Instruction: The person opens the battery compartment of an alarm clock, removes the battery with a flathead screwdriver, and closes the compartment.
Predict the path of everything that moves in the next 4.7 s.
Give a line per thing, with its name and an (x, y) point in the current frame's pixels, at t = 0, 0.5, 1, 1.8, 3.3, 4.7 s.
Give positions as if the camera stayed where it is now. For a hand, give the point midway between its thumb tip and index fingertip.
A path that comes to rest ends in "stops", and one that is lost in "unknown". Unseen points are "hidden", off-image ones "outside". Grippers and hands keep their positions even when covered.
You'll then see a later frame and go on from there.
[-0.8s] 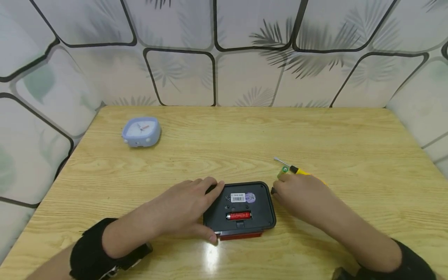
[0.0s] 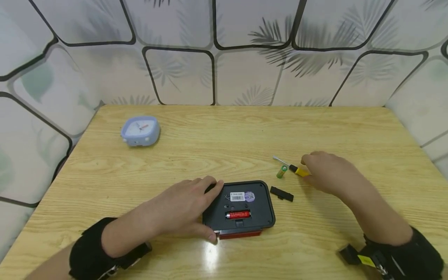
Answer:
black and red alarm clock: (239, 209) (240, 208) (237, 209) (245, 215) (246, 216) (243, 202)
yellow flathead screwdriver: (295, 169) (297, 157) (287, 147) (268, 178) (241, 202) (226, 184)
left hand: (222, 211) (222, 210) (221, 207) (229, 212) (242, 203) (231, 186)
right hand: (302, 174) (307, 168) (291, 156) (272, 182) (258, 198) (257, 203)

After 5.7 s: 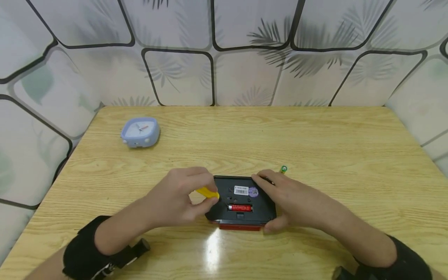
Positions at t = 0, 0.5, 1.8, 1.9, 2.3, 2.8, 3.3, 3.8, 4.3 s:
yellow flathead screwdriver: (209, 194) (202, 194) (203, 195) (203, 195) (201, 192) (204, 196) (211, 195) (212, 193) (201, 191)
left hand: (215, 198) (209, 200) (204, 202) (206, 204) (206, 198) (209, 200) (218, 201) (221, 201) (206, 200)

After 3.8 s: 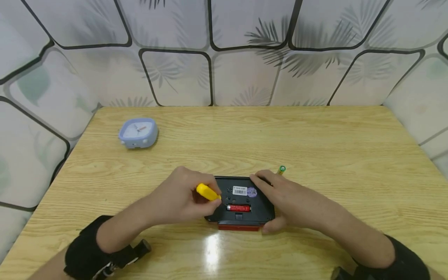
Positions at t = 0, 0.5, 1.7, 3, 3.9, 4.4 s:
black and red alarm clock: (240, 203) (240, 203) (240, 203) (239, 203) (245, 207) (251, 213)
yellow flathead screwdriver: (210, 194) (198, 192) (196, 197) (189, 168) (184, 186) (187, 190)
red AA battery: (239, 208) (239, 208) (239, 208) hidden hidden (246, 222)
left hand: (218, 202) (204, 201) (199, 202) (192, 171) (187, 187) (190, 189)
right hand: (254, 203) (254, 203) (254, 203) (234, 229) (240, 229) (242, 234)

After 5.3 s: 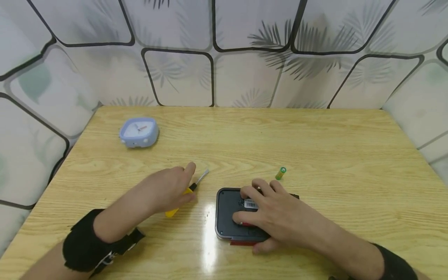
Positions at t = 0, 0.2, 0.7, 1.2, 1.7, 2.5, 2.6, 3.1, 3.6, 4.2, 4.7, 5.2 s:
red AA battery: (247, 224) (247, 224) (247, 224) (248, 225) (250, 221) (254, 215) (254, 213) (257, 207) (281, 164) (296, 155) (295, 166) (294, 169)
left hand: (192, 189) (195, 187) (226, 205) (230, 216) stops
right hand: (244, 236) (244, 235) (244, 234) (243, 236) (243, 227) (249, 216) (250, 216) (253, 200) (276, 161) (291, 153) (291, 160) (289, 164)

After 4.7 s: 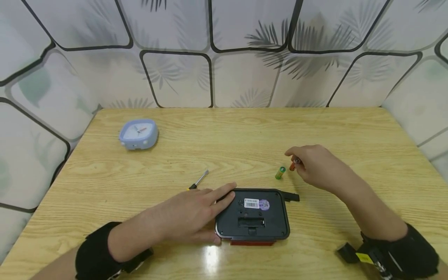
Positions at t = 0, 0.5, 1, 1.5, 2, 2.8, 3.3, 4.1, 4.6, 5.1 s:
black battery cover: (288, 196) (288, 196) (288, 196) (286, 196) (286, 196) (286, 195) (284, 189) (262, 213) (249, 219) (245, 221)
right hand: (290, 160) (288, 163) (282, 164) (284, 193) (289, 201) (301, 198) (295, 197) (263, 216) (255, 220) (250, 223)

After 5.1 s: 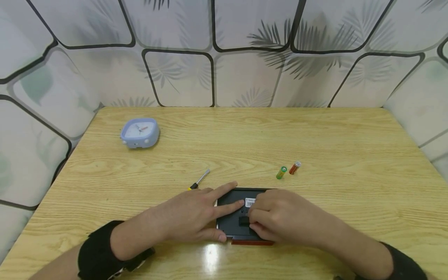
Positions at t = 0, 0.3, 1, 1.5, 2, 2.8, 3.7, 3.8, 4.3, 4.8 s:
black and red alarm clock: (253, 215) (253, 215) (253, 215) (253, 215) (252, 211) (252, 212) (251, 212) (251, 211) (249, 203) (248, 188)
black battery cover: (247, 221) (247, 221) (247, 221) (247, 220) (247, 217) (250, 218) (250, 218) (250, 217) (248, 210) (249, 199)
right hand: (252, 223) (252, 222) (251, 224) (250, 227) (251, 226) (245, 213) (249, 222) (249, 221) (246, 210) (246, 198)

